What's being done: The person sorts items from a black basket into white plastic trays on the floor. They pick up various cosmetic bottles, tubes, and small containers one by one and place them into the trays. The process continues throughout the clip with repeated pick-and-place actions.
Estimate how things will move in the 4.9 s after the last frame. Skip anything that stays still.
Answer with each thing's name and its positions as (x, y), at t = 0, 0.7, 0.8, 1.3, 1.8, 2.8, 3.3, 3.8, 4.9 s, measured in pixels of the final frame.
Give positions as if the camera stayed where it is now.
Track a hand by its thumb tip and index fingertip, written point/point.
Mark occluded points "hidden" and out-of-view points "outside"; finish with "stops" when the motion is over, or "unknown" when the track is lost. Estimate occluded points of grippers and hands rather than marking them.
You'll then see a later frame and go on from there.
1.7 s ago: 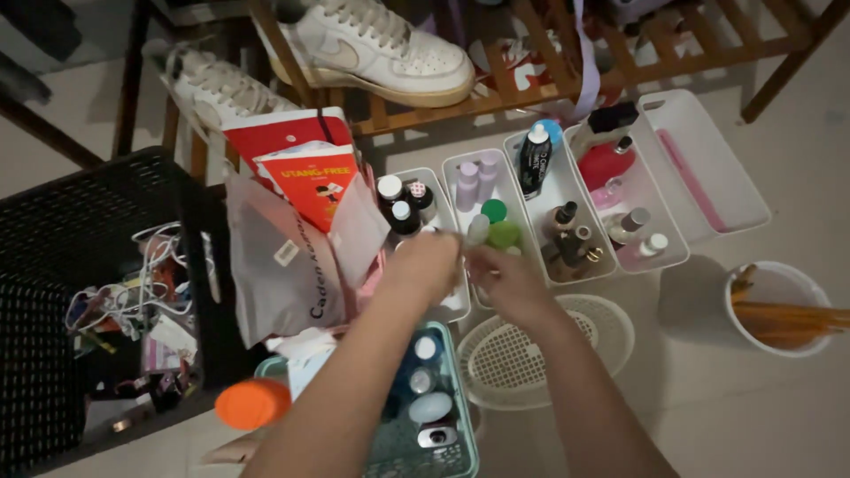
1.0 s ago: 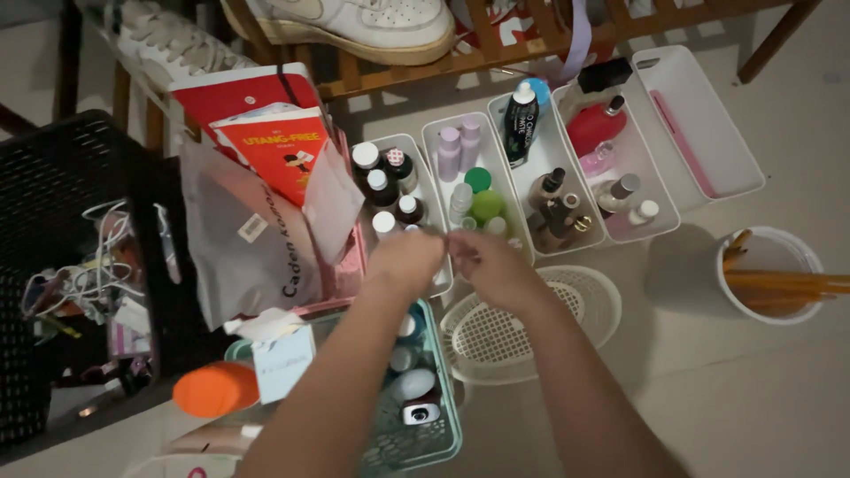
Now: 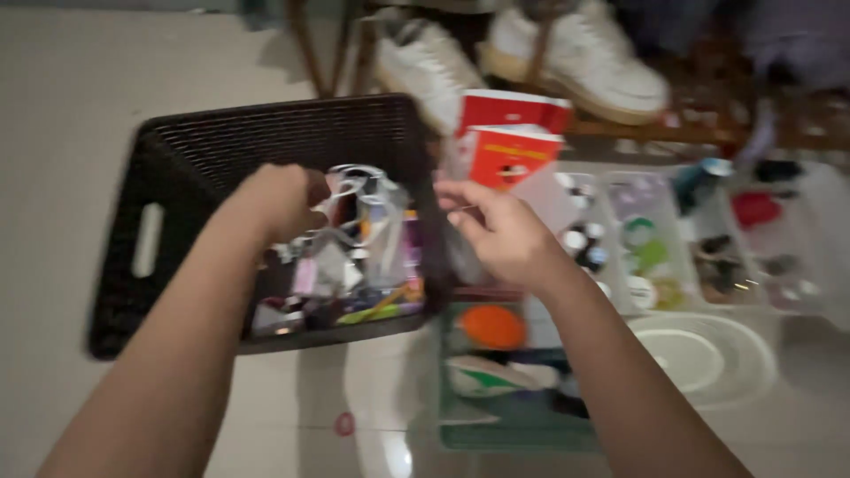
brown bottle with white label and patterned cap: hidden hidden hidden hidden (328, 292) (431, 170) (602, 201) hidden hidden
left hand: (321, 226)/(327, 204) (293, 294)/(302, 278) (305, 302)/(314, 290) (335, 314)/(340, 310) (319, 279)/(324, 281) (431, 128)/(399, 143) (592, 176)/(582, 162) (578, 265)/(576, 260) (536, 278)/(535, 277)
right hand: (452, 218)/(440, 190) (346, 276)/(339, 257) (357, 279)/(343, 262) (377, 288)/(365, 267) (376, 285)/(368, 261) (430, 199)/(426, 178) (596, 226)/(598, 186) (595, 287)/(584, 264) (584, 305)/(573, 290)

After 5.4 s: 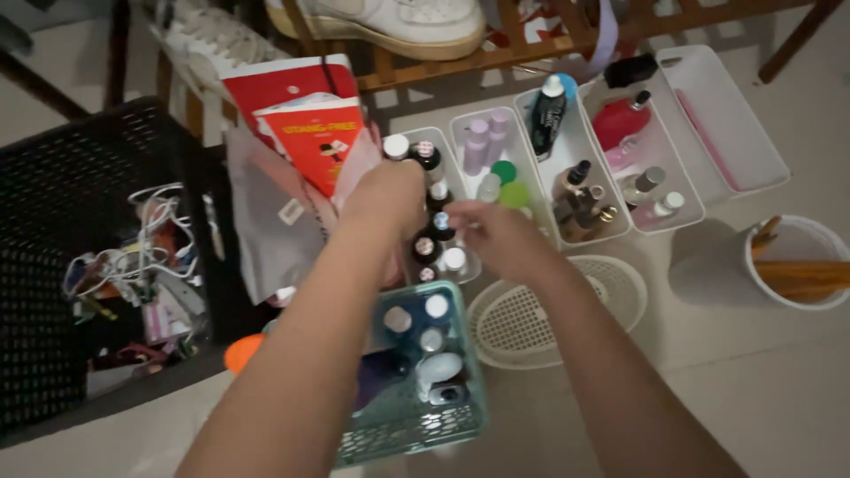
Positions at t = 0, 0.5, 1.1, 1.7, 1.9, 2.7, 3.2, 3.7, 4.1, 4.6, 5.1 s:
lime green spray bottle with purple cap: (232, 333) (232, 333) (232, 333) (232, 333) (232, 333) (135, 289) outside (50, 132) (185, 146) (360, 167) (468, 126)
left hand: (410, 212)/(411, 200) (272, 204)/(262, 195) (135, 298)/(138, 288) (226, 335)/(230, 322) (249, 338)/(270, 314) (163, 309)/(174, 298) (45, 217)/(84, 203) (155, 179)/(150, 100) (246, 211)/(234, 119) (364, 177)/(342, 101) (455, 109)/(439, 85)
right hand: (465, 235)/(445, 210) (354, 204)/(336, 184) (140, 280)/(120, 263) (250, 298)/(240, 279) (249, 297)/(243, 277) (214, 257)/(219, 223) (114, 219)/(127, 195) (189, 193)/(196, 128) (287, 205)/(278, 154) (401, 188)/(403, 145) (488, 211)/(490, 176)

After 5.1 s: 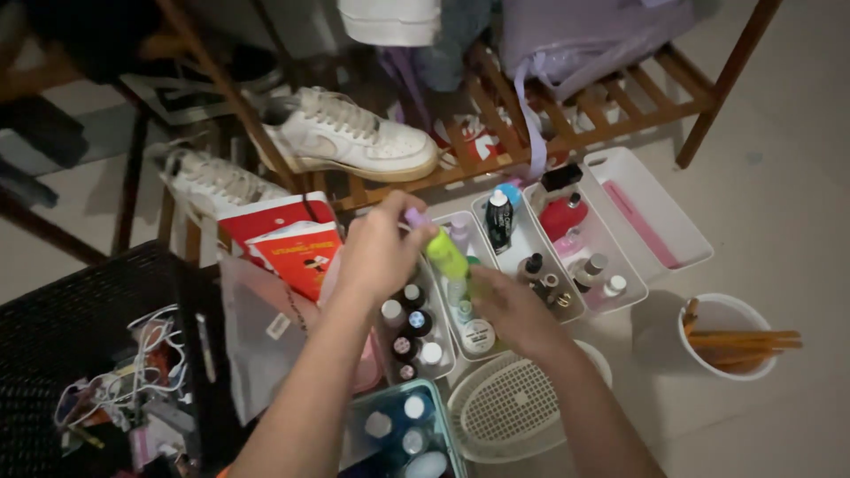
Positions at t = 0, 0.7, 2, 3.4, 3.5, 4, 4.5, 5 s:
square pink glass perfume bottle: hidden hidden hidden hidden hidden hidden (183, 386) (158, 367)
left hand: (432, 228)/(416, 210) (438, 249)/(438, 237) (189, 309)/(183, 274) (262, 449)/(274, 420) (262, 452)/(270, 427) (254, 456)/(262, 432) (161, 376)/(173, 358) (115, 361)/(133, 339)
right hand: (474, 305)/(472, 272) (471, 292)/(466, 267) (269, 301)/(250, 261) (251, 399)/(246, 383) (253, 398)/(248, 380) (249, 405)/(248, 381) (192, 385)/(216, 370) (182, 375)/(201, 362)

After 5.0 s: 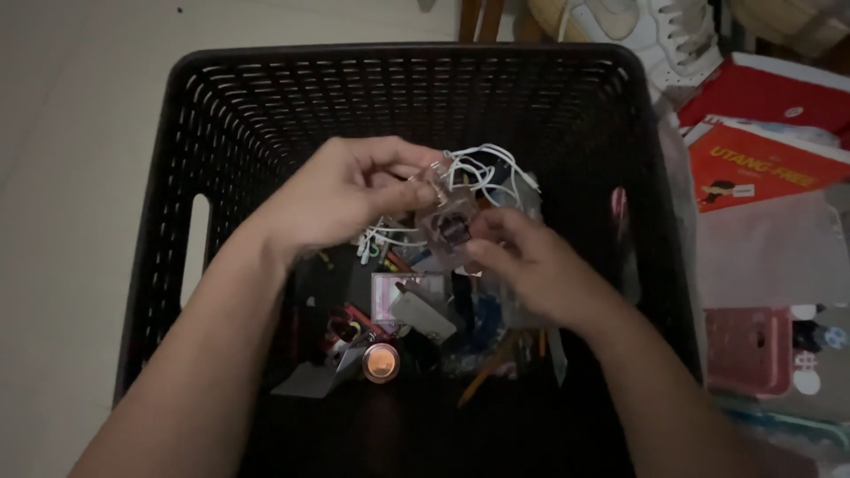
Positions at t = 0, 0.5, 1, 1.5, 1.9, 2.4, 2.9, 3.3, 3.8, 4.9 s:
square pink glass perfume bottle: (450, 223) (520, 205) outside outside outside outside outside hidden hidden outside
left hand: (430, 197)/(443, 171) (498, 159)/(514, 108) unknown
right hand: (471, 249)/(473, 234) (544, 245)/(527, 230) outside outside outside outside outside outside outside outside

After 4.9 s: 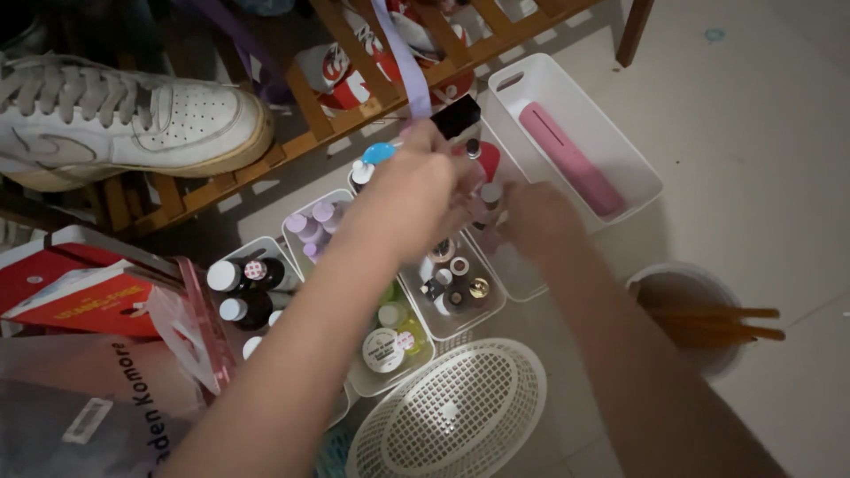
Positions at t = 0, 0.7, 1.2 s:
square pink glass perfume bottle: (467, 197) (544, 250) (546, 255)
left hand: (467, 210)/(474, 181) (533, 272)/(543, 250) (527, 261)/(542, 236)
right hand: (505, 225)/(514, 199) (566, 256)/(547, 230) (573, 263)/(549, 248)

